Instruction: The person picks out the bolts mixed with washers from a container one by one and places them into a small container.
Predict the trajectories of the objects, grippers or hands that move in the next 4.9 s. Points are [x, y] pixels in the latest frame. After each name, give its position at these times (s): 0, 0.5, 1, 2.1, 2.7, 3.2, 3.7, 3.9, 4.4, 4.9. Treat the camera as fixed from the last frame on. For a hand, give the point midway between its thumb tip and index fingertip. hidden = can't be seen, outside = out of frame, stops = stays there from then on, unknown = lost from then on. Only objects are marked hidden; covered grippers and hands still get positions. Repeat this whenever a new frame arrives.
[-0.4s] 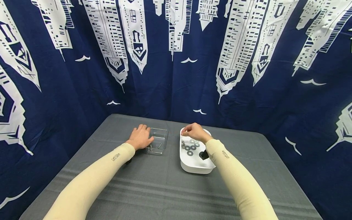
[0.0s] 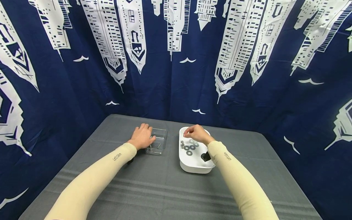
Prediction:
left hand: [157, 133] [164, 132] [171, 132] [184, 136] stops
right hand: [188, 136] [189, 138] [191, 139] [192, 142] [192, 143] [191, 145] stops

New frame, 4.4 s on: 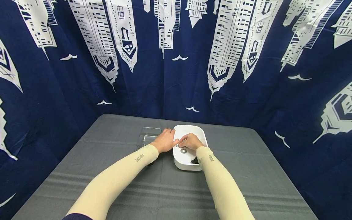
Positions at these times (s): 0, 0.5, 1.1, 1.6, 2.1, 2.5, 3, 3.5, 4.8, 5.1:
small silver bolt: [178, 145] [178, 144] [178, 145] [178, 144] [179, 140] [181, 139] [182, 136] [182, 132] [172, 129] [170, 129]
left hand: [180, 135] [180, 135] [179, 135] [179, 136] [179, 136] [179, 135] [179, 135] [178, 135] [163, 131] [159, 131]
right hand: [183, 145] [184, 145] [184, 145] [185, 143] [186, 141] [188, 139] [189, 136] [188, 132] [179, 129] [177, 129]

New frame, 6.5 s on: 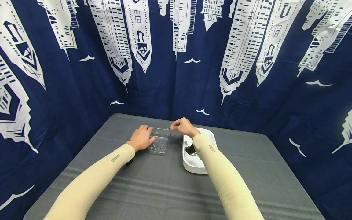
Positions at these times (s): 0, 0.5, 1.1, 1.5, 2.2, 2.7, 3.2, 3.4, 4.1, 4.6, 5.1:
small silver bolt: [169, 129] [165, 129] [161, 130] [160, 131] hidden hidden hidden hidden hidden hidden hidden
left hand: [158, 132] [157, 133] [157, 133] [158, 133] [157, 133] [158, 133] [158, 133] [160, 133] [165, 132] [171, 132] [178, 132]
right hand: [175, 129] [172, 130] [167, 131] [166, 130] [171, 131] [177, 132] [183, 133] [185, 133] [192, 135] [195, 138] [197, 139]

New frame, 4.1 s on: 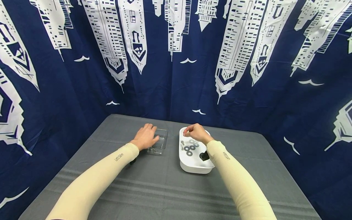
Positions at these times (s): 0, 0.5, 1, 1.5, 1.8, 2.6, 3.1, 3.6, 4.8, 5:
left hand: [161, 132] [168, 132] [175, 132] [181, 133] [184, 134] [186, 137] stops
right hand: [188, 135] [191, 138] [193, 139] [192, 140] [192, 140] [192, 142] [191, 144] stops

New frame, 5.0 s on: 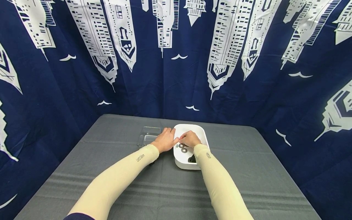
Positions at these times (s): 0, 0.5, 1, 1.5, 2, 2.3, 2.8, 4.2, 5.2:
small silver bolt: [179, 140] [180, 140] [181, 139] [183, 136] [183, 132] [183, 131] [181, 129] [166, 127] [157, 128]
left hand: [180, 134] [180, 134] [180, 134] [179, 135] [179, 135] [180, 134] [176, 132] [156, 130] [148, 132]
right hand: [184, 142] [186, 142] [188, 141] [190, 137] [190, 134] [190, 132] [188, 130] [173, 129] [164, 129]

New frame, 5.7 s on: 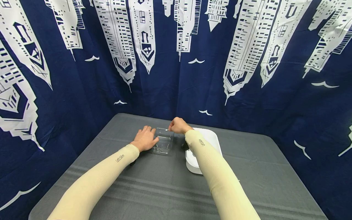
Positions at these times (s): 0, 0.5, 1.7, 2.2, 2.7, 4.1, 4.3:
small silver bolt: [167, 130] [165, 132] [167, 143] [167, 143] hidden hidden hidden
left hand: [161, 134] [160, 134] [161, 134] [167, 134] [173, 133] [187, 135] [189, 136]
right hand: [173, 131] [172, 133] [177, 135] [182, 135] [189, 137] [197, 144] [197, 145]

